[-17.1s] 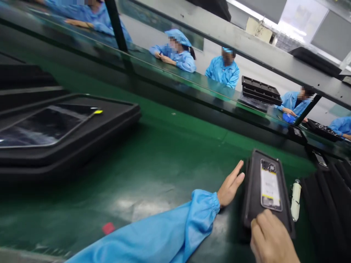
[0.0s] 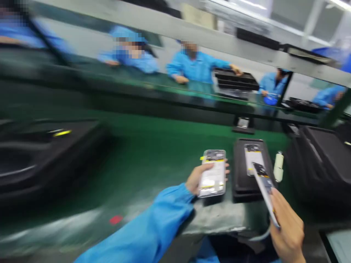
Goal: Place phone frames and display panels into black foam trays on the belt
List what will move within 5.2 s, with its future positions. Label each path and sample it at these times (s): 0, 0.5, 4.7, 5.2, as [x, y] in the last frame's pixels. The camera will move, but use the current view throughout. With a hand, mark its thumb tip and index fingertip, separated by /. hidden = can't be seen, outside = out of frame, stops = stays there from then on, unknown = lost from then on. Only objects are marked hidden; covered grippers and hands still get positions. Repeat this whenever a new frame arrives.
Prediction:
phone assembly with yellow tab: [213, 174] [215, 176] outside outside
phone frame with white battery: [266, 193] [248, 168] hidden hidden
left hand: [221, 162]/[230, 161] [211, 168]/[221, 165] outside [185, 105]/[183, 105]
right hand: [274, 215]/[269, 197] [257, 184]/[251, 172] unknown

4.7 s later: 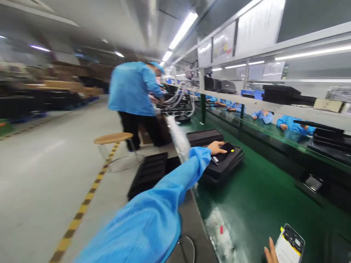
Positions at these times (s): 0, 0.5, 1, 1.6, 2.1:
black foam tray with phone frame: [313, 185] [313, 185] [319, 182] outside outside
phone frame with white battery: hidden hidden [285, 250] [308, 258] [308, 258]
left hand: [230, 149]/[227, 143] [292, 157]/[290, 155] [303, 179]/[302, 176] outside outside

